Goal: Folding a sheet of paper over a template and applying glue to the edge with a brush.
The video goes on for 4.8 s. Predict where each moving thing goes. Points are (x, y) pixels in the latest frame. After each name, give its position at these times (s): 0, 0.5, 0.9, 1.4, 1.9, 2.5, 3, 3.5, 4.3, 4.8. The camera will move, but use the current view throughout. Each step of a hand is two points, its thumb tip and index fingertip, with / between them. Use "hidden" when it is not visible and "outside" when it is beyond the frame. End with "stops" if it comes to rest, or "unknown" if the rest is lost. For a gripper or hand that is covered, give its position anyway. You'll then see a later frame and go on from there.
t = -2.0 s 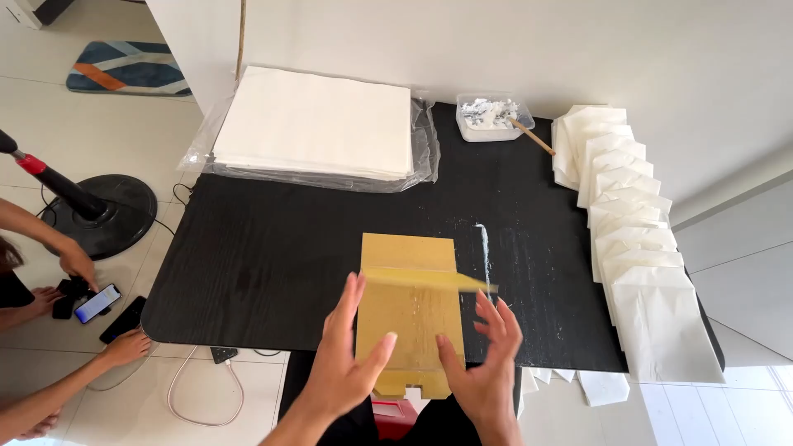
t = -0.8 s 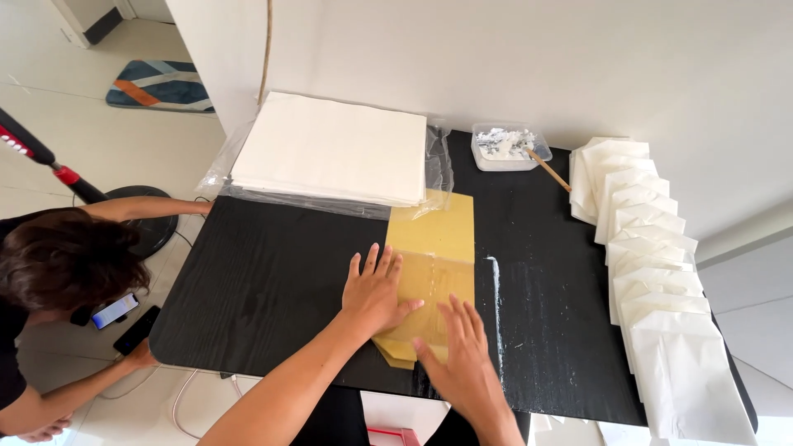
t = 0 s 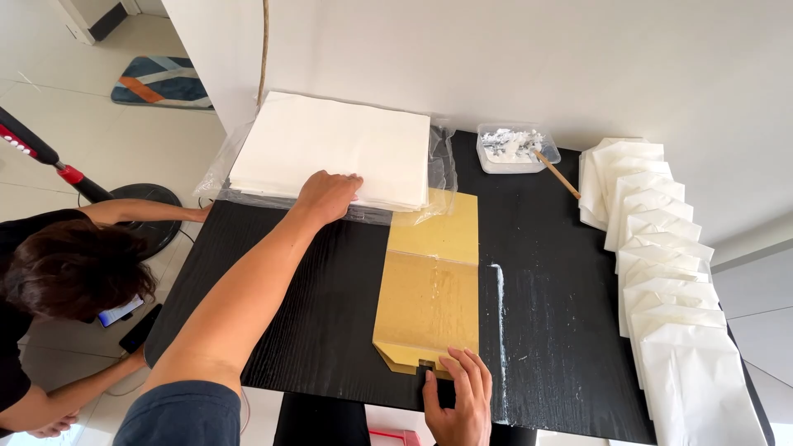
yellow cardboard template: (429, 282) (429, 281) (431, 273) (422, 283) (423, 290) (426, 290) (424, 289) (413, 283) stops
white sheet of paper: (336, 147) (330, 151) (269, 261) (322, 336) (358, 315) (366, 318) (365, 317) (355, 318) stops
left hand: (350, 193)/(346, 194) (306, 204)/(318, 212) (232, 324)/(242, 323) (312, 366)/(314, 337) (351, 344)/(354, 308) (358, 348)/(360, 312) (359, 350)/(360, 313) (351, 347)/(348, 306) (363, 360)/(356, 314) (363, 359)/(355, 313)
right hand: (432, 374)/(439, 362) (435, 371)/(435, 359) (455, 337)/(454, 332) (433, 346)/(432, 344) (432, 374)/(435, 368) (439, 374)/(433, 361) (443, 371)/(434, 360) (430, 360)/(423, 349) stops

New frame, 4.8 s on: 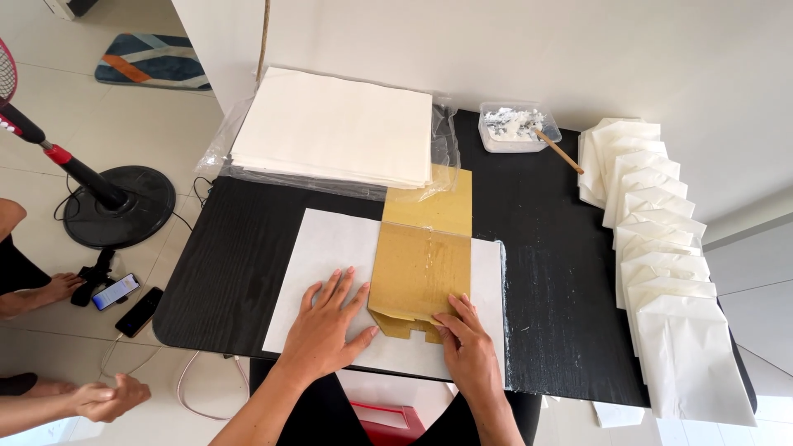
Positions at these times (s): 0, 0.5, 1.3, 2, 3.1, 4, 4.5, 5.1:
yellow cardboard template: (423, 255) (423, 255) (422, 255) (421, 253) (432, 254) (434, 211) (432, 211) (428, 211)
white sheet of paper: (365, 287) (360, 292) (360, 289) (358, 287) (383, 284) (416, 299) stops
left hand: (376, 330)/(367, 286) (308, 370)/(288, 290) (316, 346)/(296, 289) (313, 344)/(295, 294) (342, 233)/(391, 263) (404, 283)/(405, 252) (416, 272)/(413, 239) (415, 277)/(405, 241)
right hand: (442, 326)/(434, 316) (428, 351)/(438, 323) (434, 345)/(436, 323) (439, 330)/(435, 316) (434, 340)/(438, 320) (442, 334)/(441, 312) (437, 339)/(444, 311) (432, 302)/(435, 277)

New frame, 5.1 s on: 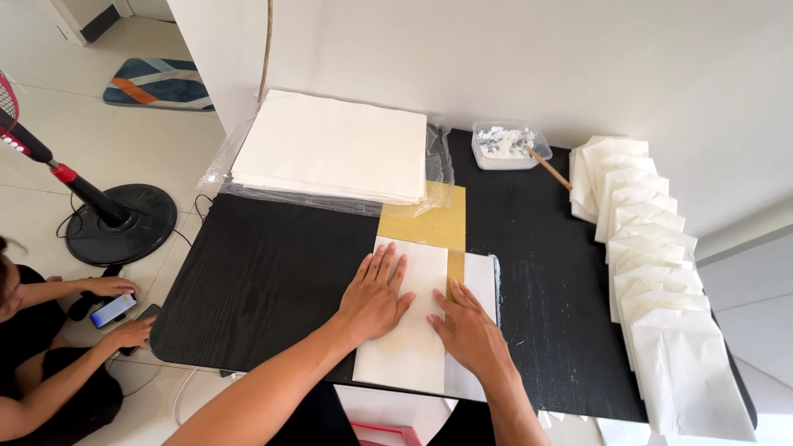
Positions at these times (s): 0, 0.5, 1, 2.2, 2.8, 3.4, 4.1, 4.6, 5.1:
left hand: (414, 292)/(404, 257) (378, 395)/(373, 340) (358, 387)/(369, 371) (421, 340)/(415, 270) (423, 341)/(416, 270) (424, 342)/(422, 270) (400, 434)/(406, 360) (422, 341)/(421, 290) (434, 325)/(422, 265)
right hand: (432, 317)/(434, 292) (434, 320)/(436, 294) (434, 322)/(436, 295) (440, 287)/(473, 254) (441, 287)/(472, 250) (443, 278)/(467, 245) (443, 276)/(462, 246) (442, 278)/(478, 239) (445, 278)/(478, 254)

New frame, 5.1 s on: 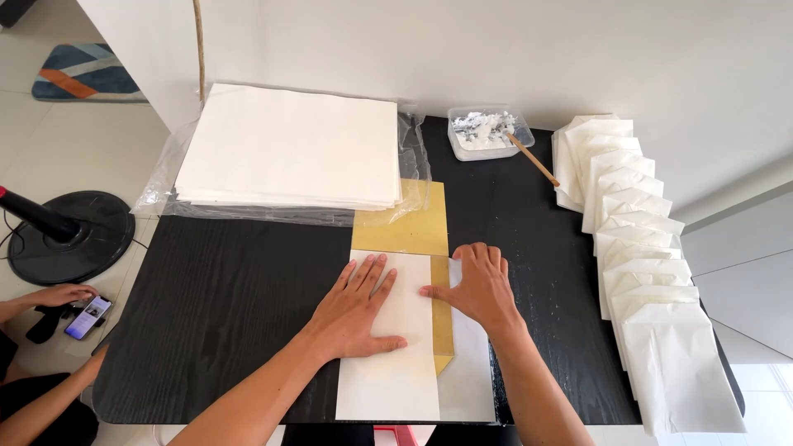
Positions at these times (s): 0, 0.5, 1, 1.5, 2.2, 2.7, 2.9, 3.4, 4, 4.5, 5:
white sheet of paper: (406, 332) (405, 335) (401, 338) (396, 339) stops
left hand: (409, 347)/(394, 277) (404, 348)/(392, 277) (404, 345)/(389, 276) (417, 347)/(404, 276) (431, 353)/(422, 285) (428, 342)/(424, 275) (430, 339)/(424, 272) (431, 345)/(425, 267) (433, 349)/(424, 266) (434, 353)/(420, 271) (427, 346)/(420, 265)
right hand: (419, 291)/(454, 259) (431, 291)/(461, 264) (463, 296)/(464, 306) (426, 296)/(432, 312) (442, 318)/(433, 310) (444, 366)/(439, 333) (439, 386)/(438, 345) (446, 424)/(447, 382) (452, 355)/(444, 325) (444, 291)/(440, 270) (445, 391)/(444, 337)

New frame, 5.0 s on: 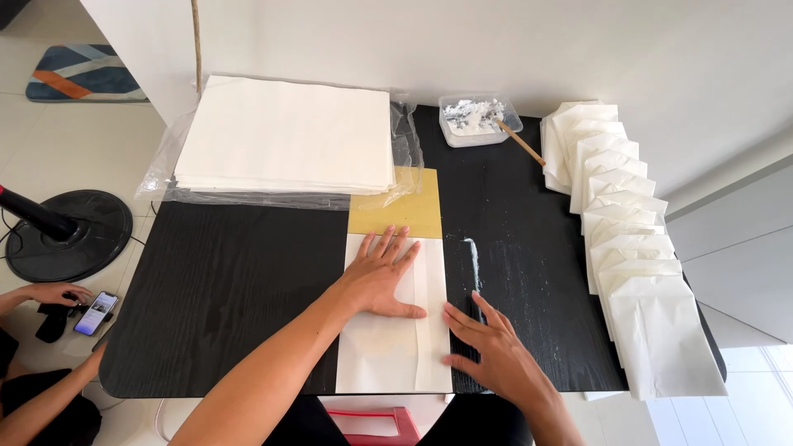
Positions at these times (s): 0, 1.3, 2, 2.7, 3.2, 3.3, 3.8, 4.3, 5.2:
white sheet of paper: (394, 315) (403, 320) (411, 307) (407, 303) (406, 304) (406, 304) (408, 300) stops
wooden glue brush: (520, 142) (520, 142) (525, 137) (514, 138) (539, 120) (544, 117) (525, 121) (540, 121) (519, 119)
left hand: (427, 317)/(419, 242) (420, 303)/(427, 250) (463, 285)/(467, 268) (462, 274)/(469, 250) (459, 275)/(462, 258) (459, 273)/(462, 257) stops
right hand: (445, 360)/(443, 310) (512, 342)/(523, 322) (510, 172)/(530, 139) (508, 148)/(508, 139) (543, 127)/(536, 115) (551, 123)/(543, 113) (539, 118)/(529, 121) (551, 114)/(542, 123) (531, 118)/(520, 121)

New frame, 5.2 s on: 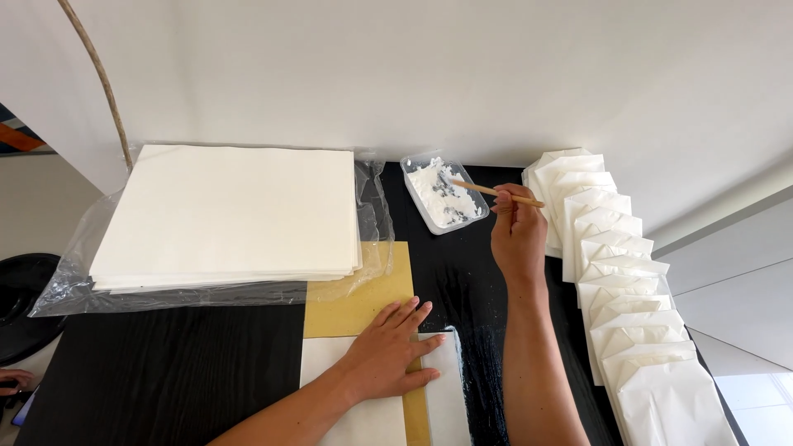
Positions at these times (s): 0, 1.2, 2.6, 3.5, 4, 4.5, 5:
white sheet of paper: (378, 408) (376, 409) (375, 408) (375, 409) (372, 417) (370, 444) (368, 443)
wooden glue brush: (493, 192) (497, 202) (520, 201) (523, 197) (572, 227) outside outside
clear plastic tub of white glue: (444, 192) (429, 204) (434, 216) stops
left hand: (440, 374)/(443, 342) (439, 373)/(442, 342) (439, 373)/(443, 341) (439, 373)/(443, 342) (436, 375)/(441, 342) (437, 372)/(444, 333) (429, 370)/(434, 326)
right hand: (506, 192)/(495, 193) (508, 191)/(502, 200) (526, 189)/(516, 201) (542, 188)/(526, 195) (628, 208)/(602, 229) (644, 433)/(648, 437) outside/(595, 441)

